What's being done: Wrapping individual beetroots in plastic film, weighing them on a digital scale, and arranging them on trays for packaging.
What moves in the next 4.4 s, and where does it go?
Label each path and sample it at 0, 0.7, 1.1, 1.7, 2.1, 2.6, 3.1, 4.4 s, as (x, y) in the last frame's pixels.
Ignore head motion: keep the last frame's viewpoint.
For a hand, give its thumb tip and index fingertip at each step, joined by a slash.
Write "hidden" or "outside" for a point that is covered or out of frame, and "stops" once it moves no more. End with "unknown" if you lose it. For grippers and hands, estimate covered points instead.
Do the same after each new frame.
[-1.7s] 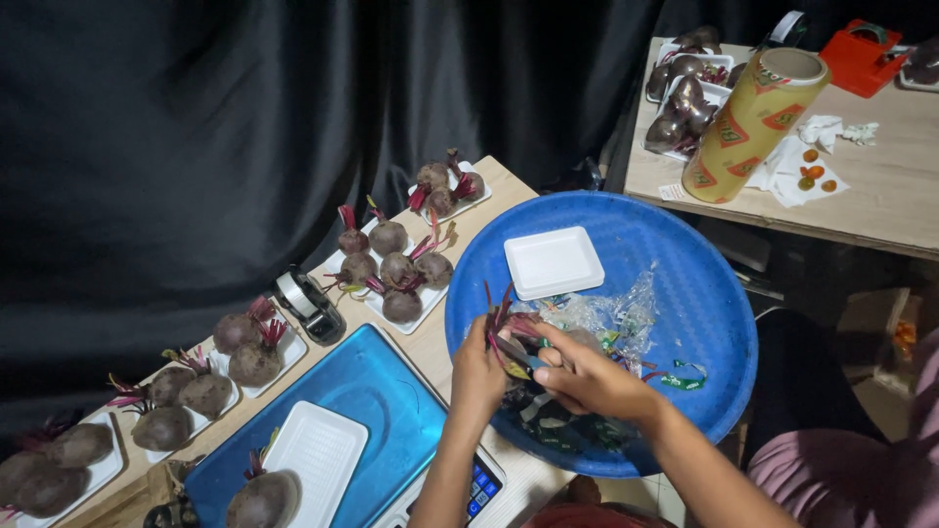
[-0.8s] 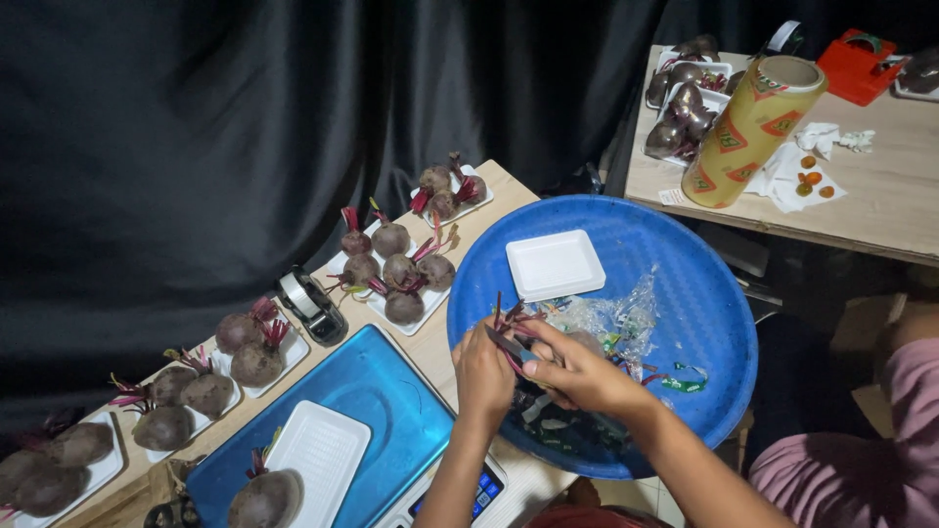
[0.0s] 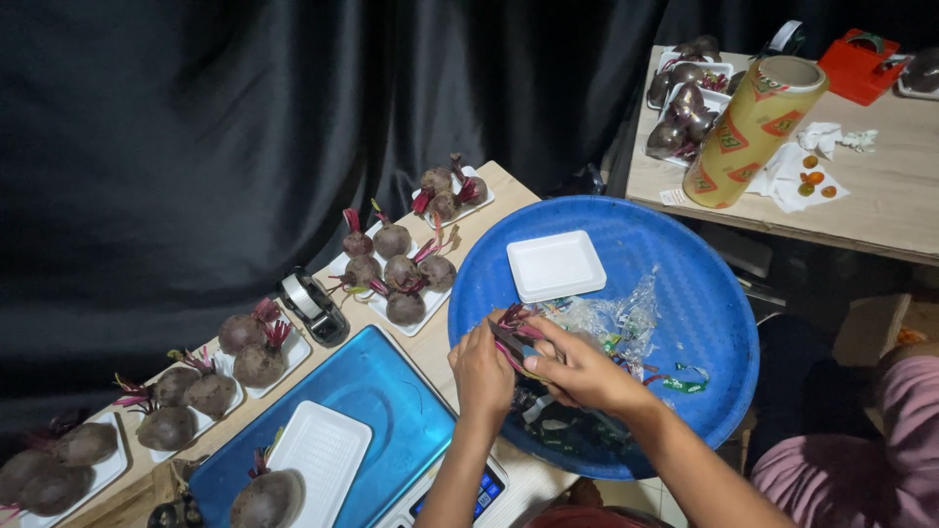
beetroot with short magenta stems: (518, 364) (525, 361) (532, 361) (525, 373) (524, 383) (517, 389) (518, 391) (343, 429)
large beetroot with a stubby stem: (264, 500) (264, 500) (264, 500) (264, 500) (264, 500) (264, 500) (264, 500) (287, 486)
blue utility knife: (525, 349) (540, 346) (546, 339) (572, 363) (537, 356) (570, 349) (564, 366) (605, 372)
left hand: (491, 345)/(504, 319) (510, 340)/(512, 329) (520, 337)/(524, 325) (512, 334)/(520, 330) (507, 337)/(513, 327) (502, 341)/(509, 331) (487, 347)/(487, 341) (329, 483)/(266, 471)
right hand: (528, 362)/(517, 325) (528, 346)/(523, 316) (534, 339)/(531, 319) (547, 329)/(537, 306) (536, 362)/(521, 320) (557, 331)/(559, 308) (538, 378)/(513, 334) (346, 451)/(354, 396)

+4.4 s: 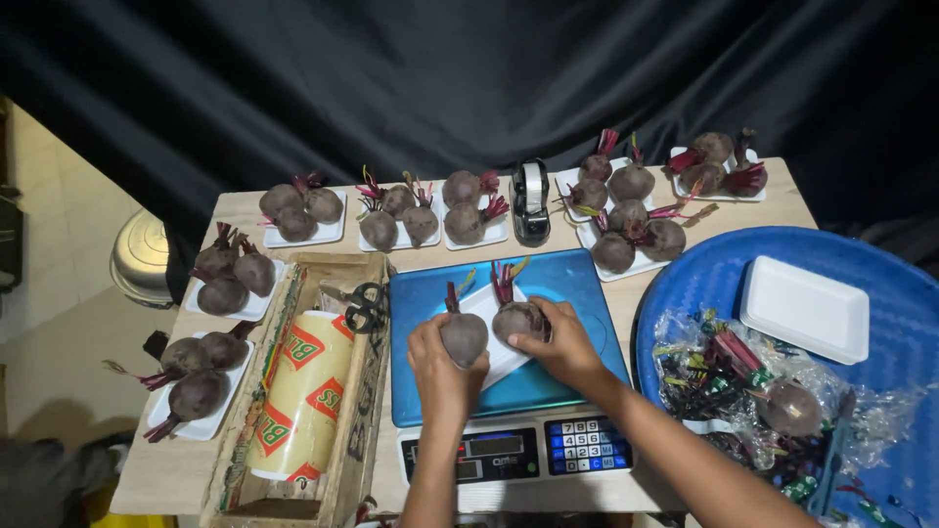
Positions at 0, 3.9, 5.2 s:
large beetroot with a stubby stem: (464, 337) (479, 355) (479, 355)
left hand: (487, 357)/(449, 314) outside outside
right hand: (509, 341)/(530, 300) outside/(773, 519) outside

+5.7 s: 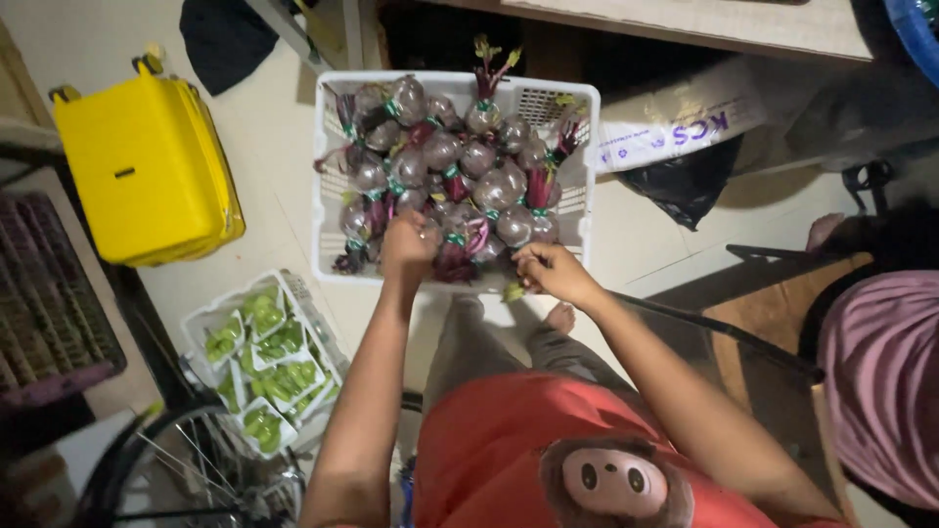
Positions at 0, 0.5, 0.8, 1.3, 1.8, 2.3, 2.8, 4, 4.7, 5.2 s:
beetroot with long leafy stems: hidden hidden (424, 182) (492, 193) (573, 236) (736, 202) (855, 128) outside outside outside
piece of clear plastic film: hidden hidden (424, 182) (492, 194) (572, 237) (735, 203) (853, 131) outside outside outside
strip of green tape: hidden hidden hidden (515, 206) (601, 237) (765, 188) (890, 110) outside outside outside
left hand: (436, 229)/(423, 223) (435, 190)/(400, 163) (437, 194)/(414, 167) (475, 192)/(487, 184) (568, 246)/(568, 210) (737, 233)/(733, 172) (898, 138)/(842, 92) outside outside outside
right hand: (525, 261)/(515, 260) (508, 253)/(500, 248) (508, 246)/(500, 241) (584, 234)/(554, 232) (587, 256)/(587, 245) (776, 209)/(768, 193) (899, 127)/(900, 122) outside outside outside

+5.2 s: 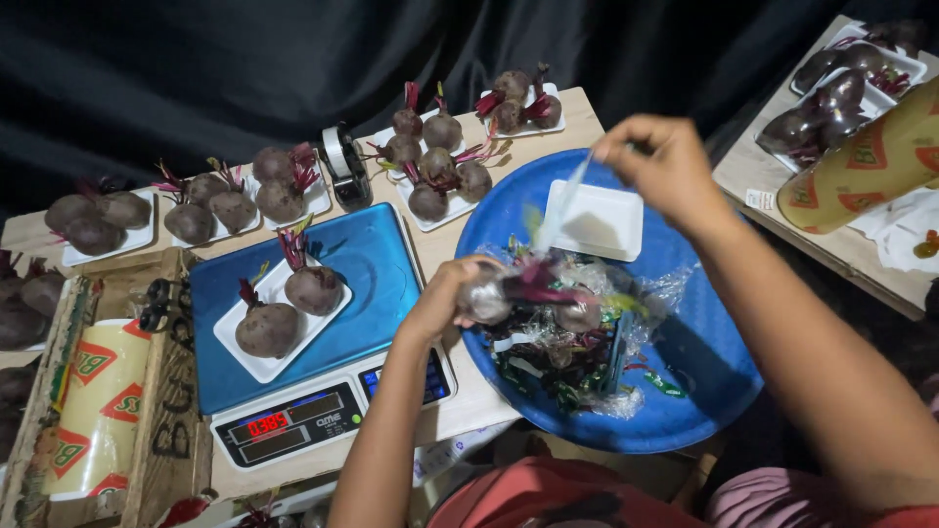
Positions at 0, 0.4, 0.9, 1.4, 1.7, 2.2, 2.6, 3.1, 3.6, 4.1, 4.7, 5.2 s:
beetroot with long leafy stems: (483, 295) (450, 272) (472, 287) (465, 273) (467, 264) (476, 258) (458, 252) (483, 264) (482, 270) (481, 258) (478, 249) (450, 252)
piece of clear plastic film: (483, 296) (451, 273) (472, 289) (468, 274) (482, 268) (482, 258) (485, 284) (495, 280) (501, 293) (509, 285) (510, 277) (539, 268)
strip of green tape: (563, 202) (632, 87) hidden hidden hidden hidden hidden hidden hidden hidden hidden hidden
left hand: (478, 261)/(499, 269) (430, 251)/(469, 264) (454, 254)/(496, 276) (448, 241)/(478, 257) (443, 232)/(462, 248) (454, 240)/(463, 232) (420, 233)/(455, 232) (439, 243)/(469, 233) (451, 244)/(487, 237) (440, 243)/(482, 239) (481, 253)/(476, 241) (413, 249)/(449, 237)
right hand: (596, 153)/(597, 149) (672, 141)/(648, 149) (538, 253)/(523, 228) (509, 267)/(512, 270) (503, 299)/(507, 308) (495, 268)/(497, 254) (508, 320)/(515, 318) (527, 254)/(517, 231) (503, 269)/(501, 239) (533, 233)/(530, 235) (527, 262)/(526, 260) (584, 258)/(584, 255)

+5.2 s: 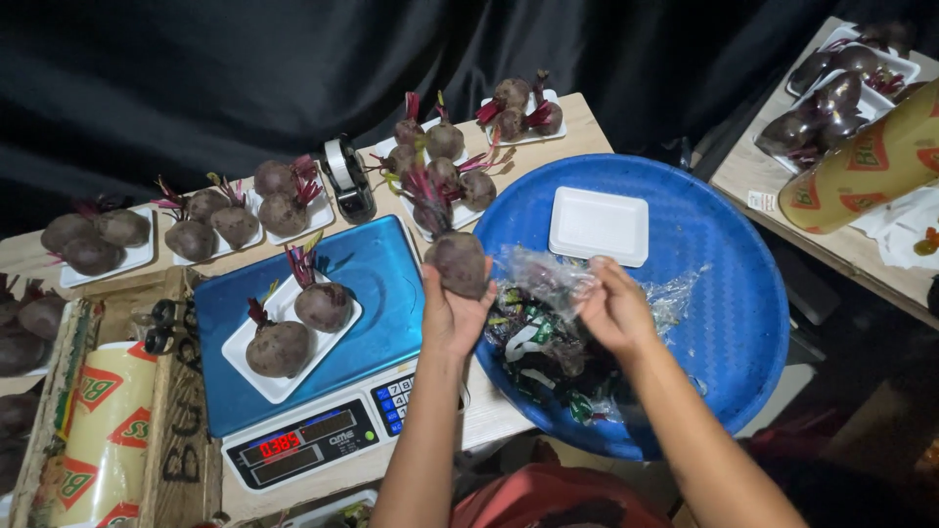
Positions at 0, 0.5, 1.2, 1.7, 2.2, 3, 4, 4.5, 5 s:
blue utility knife: (633, 337) (633, 347) (673, 329) (666, 326) (608, 320) (496, 284) (799, 286) (661, 311) (515, 285)
beetroot with long leafy stems: (458, 263) (470, 280) (507, 304) (525, 308) (496, 293) (446, 297) (426, 293) (455, 277) (465, 289)
piece of clear plastic film: (546, 276) (580, 307) hidden hidden hidden hidden hidden hidden hidden
left hand: (421, 261)/(456, 247) (436, 269)/(481, 260) (471, 281)/(523, 282) (488, 282)/(544, 291) (473, 260)/(513, 276) (431, 255)/(452, 273) (400, 260)/(446, 275) (431, 242)/(476, 263) (448, 246)/(478, 273)
right hand: (592, 265)/(593, 262) (629, 317)/(646, 314) (674, 306)/(663, 287) (658, 284)/(635, 255) (581, 302)/(563, 266) (516, 303)/(499, 242) (771, 290)/(794, 298) (670, 274)/(672, 258) (507, 294)/(496, 238)

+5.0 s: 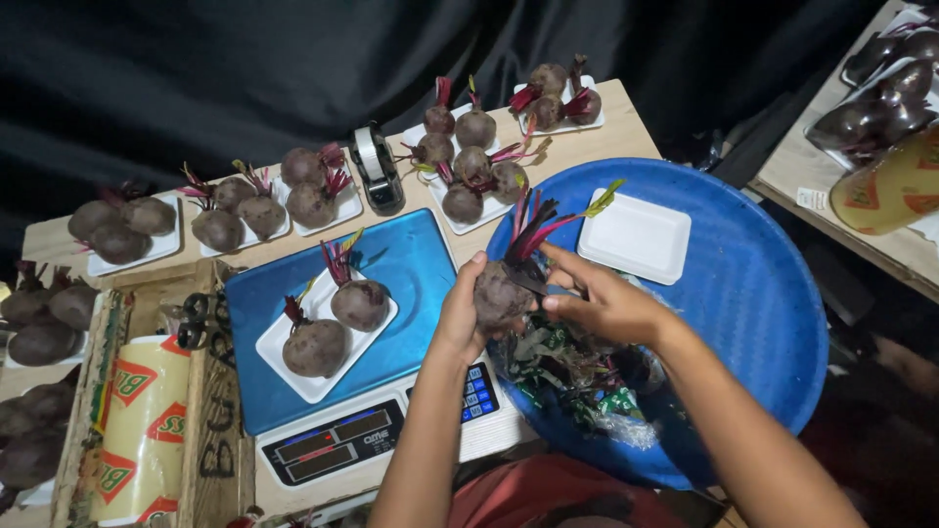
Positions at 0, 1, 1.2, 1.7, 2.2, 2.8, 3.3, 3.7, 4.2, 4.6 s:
blue utility knife: (558, 293) (565, 291) (571, 291) (568, 294) (564, 293) (565, 291) (585, 303) (563, 291) (557, 287) (572, 295)
beetroot with long leafy stems: (503, 295) (498, 305) (507, 303) (514, 304) (515, 304) (507, 290) (512, 288) (519, 293) (525, 296) (505, 283)
left hand: (486, 250)/(515, 277) (482, 253)/(533, 292) (489, 254)/(534, 291) (497, 255)/(535, 288) (501, 261)/(524, 280) (488, 251)/(510, 275) (500, 264)/(507, 255) (512, 275)/(521, 255) (514, 281)/(519, 259) (535, 292)/(507, 249)
right hand: (548, 302)/(535, 241) (561, 298)/(541, 255) (573, 299)/(546, 254) (567, 305)/(544, 255) (560, 303)/(543, 252) (553, 296)/(536, 259) (584, 310)/(575, 247) (562, 303)/(555, 252) (550, 297)/(546, 250) (569, 311)/(557, 259)

